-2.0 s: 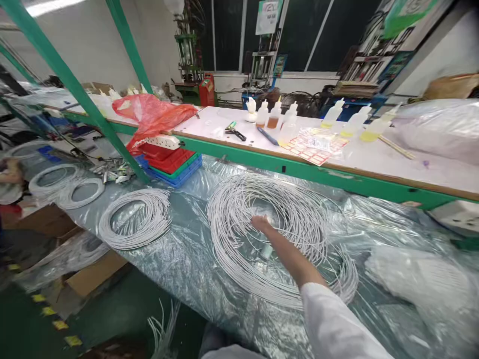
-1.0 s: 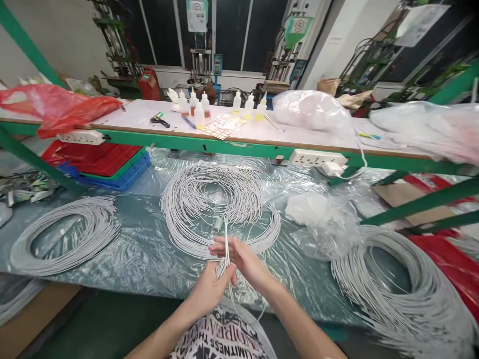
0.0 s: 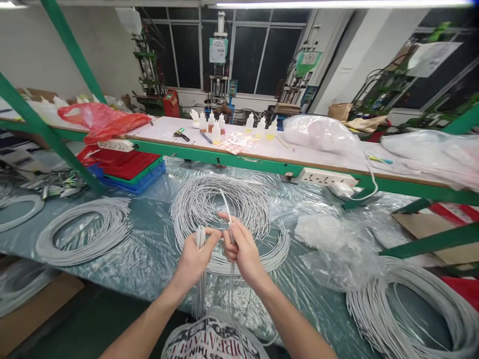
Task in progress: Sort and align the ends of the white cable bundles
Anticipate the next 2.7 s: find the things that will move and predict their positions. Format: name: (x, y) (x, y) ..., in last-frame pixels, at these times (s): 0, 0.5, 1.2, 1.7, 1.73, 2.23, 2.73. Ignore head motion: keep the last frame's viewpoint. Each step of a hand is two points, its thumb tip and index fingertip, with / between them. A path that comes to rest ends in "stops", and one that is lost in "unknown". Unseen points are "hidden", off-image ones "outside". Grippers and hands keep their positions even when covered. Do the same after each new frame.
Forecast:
white cable bundle: (202, 274) (196, 282) (191, 277) (197, 286) (197, 286) (197, 291) (200, 295)
left hand: (219, 230)/(220, 236) (217, 228)/(215, 234) (204, 221)/(202, 227) (216, 233)/(214, 243) (217, 233)/(214, 244) (216, 231)/(217, 247) (205, 224)/(199, 245)
right hand: (230, 221)/(218, 215) (220, 245)/(215, 224) (215, 276)/(205, 251) (214, 278)/(206, 254) (214, 279)/(206, 254) (216, 278)/(211, 253) (209, 270)/(215, 244)

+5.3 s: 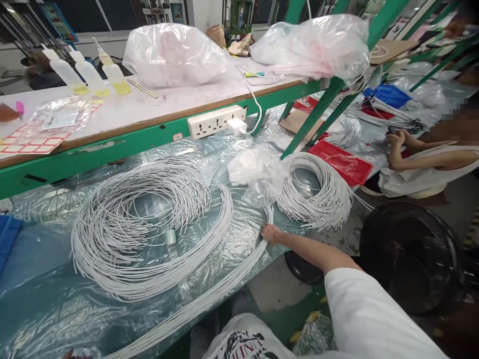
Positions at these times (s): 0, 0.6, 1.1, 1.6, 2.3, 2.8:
white cable bundle: (221, 292) (207, 299) (204, 304) (221, 290) stops
white cable bundle: (176, 271) (176, 271) (176, 271) (185, 267) (195, 241) (193, 238)
right hand: (266, 241)/(265, 237) (252, 268)/(243, 251) (235, 285)/(233, 274) (232, 267)/(231, 267) (219, 251)/(217, 251) (209, 185)/(209, 194)

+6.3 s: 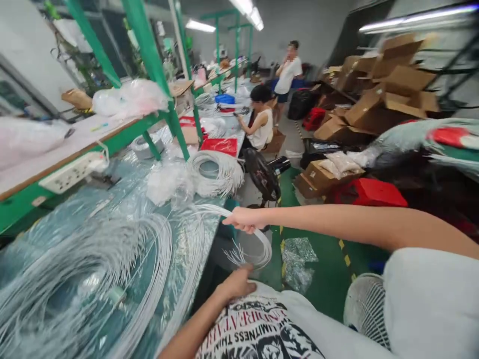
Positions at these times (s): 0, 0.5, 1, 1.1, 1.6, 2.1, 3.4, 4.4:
white cable bundle: (258, 234) (202, 261) (183, 277) (181, 278) (188, 274) (203, 273) (228, 273) (225, 260)
left hand: (254, 288)/(255, 266) (195, 266)/(205, 280) (177, 267)/(179, 289) (171, 264)/(177, 283) (167, 250)/(176, 265) (182, 247)/(187, 260) (165, 261)/(194, 267) (187, 244)/(197, 254)
right hand: (216, 224)/(239, 220) (194, 275)/(222, 271) (169, 293)/(197, 302) (167, 296)/(193, 308) (182, 287)/(197, 307) (201, 294)/(219, 317) (221, 308)/(241, 330) (227, 286)/(242, 308)

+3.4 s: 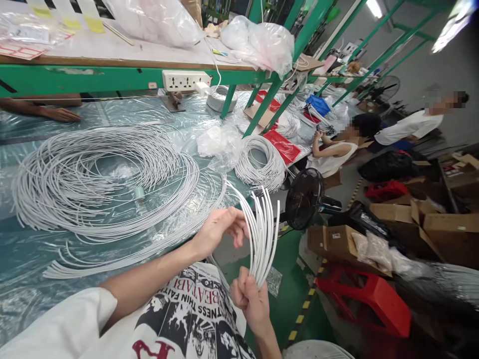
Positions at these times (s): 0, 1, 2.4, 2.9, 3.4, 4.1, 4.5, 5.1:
white cable bundle: (261, 254) (269, 244) (262, 235) (255, 228) (254, 226) (253, 224) (254, 223) (271, 225)
left hand: (243, 209)/(251, 231) (249, 208)/(246, 221) (260, 219)/(252, 230) (256, 220)/(251, 223) (256, 225)/(249, 226) (257, 235)/(248, 238) (257, 225)/(247, 234) (258, 253)/(258, 266)
right hand: (247, 274)/(245, 298) (257, 263)/(251, 284) (256, 249)/(246, 269) (248, 241)/(240, 262) (250, 236)/(239, 257) (248, 233)/(239, 255) (253, 233)/(240, 251) (263, 226)/(251, 244)

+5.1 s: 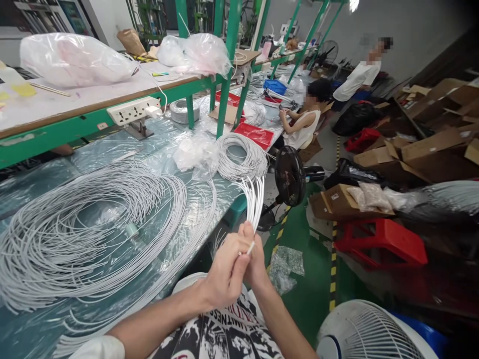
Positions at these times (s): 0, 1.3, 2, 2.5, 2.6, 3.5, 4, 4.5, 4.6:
white cable bundle: (252, 217) (278, 230) (274, 234) (270, 235) (269, 235) (259, 235) (257, 234) (251, 232) (251, 231)
left hand: (244, 250)/(249, 262) (207, 184)/(199, 212) (240, 185)/(242, 202) (243, 184)/(236, 197) (242, 185)/(237, 196) (233, 177)/(234, 191) (234, 177)/(238, 191) (229, 175)/(231, 185) (227, 172)/(229, 182)
right hand: (246, 221)/(245, 241) (274, 240)/(268, 261) (274, 255)/(270, 277) (268, 259)/(267, 278) (266, 260)/(265, 278) (253, 255)/(257, 275) (253, 255)/(254, 275) (247, 253)/(253, 273) (248, 252)/(251, 272)

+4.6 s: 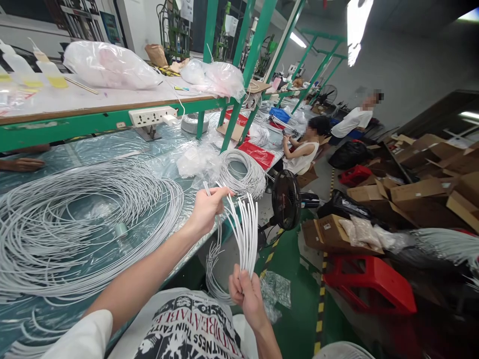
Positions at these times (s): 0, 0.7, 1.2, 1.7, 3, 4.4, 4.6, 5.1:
white cable bundle: (247, 247) (246, 246) (246, 247) (243, 249) (271, 251) (346, 249) (349, 258) (293, 266)
left hand: (232, 187)/(232, 196) (224, 181)/(225, 189) (230, 183)/(227, 200) (219, 185)/(221, 204) (269, 242)/(242, 261) (192, 221)/(172, 241) (252, 225)/(247, 243) (275, 204)/(270, 219)
right hand: (241, 269)/(241, 291) (241, 266)/(240, 288) (239, 267)/(239, 290) (236, 268)/(235, 291) (270, 243)/(260, 267) (334, 235)/(325, 254) (334, 253)/(321, 274) (281, 271)/(275, 294)

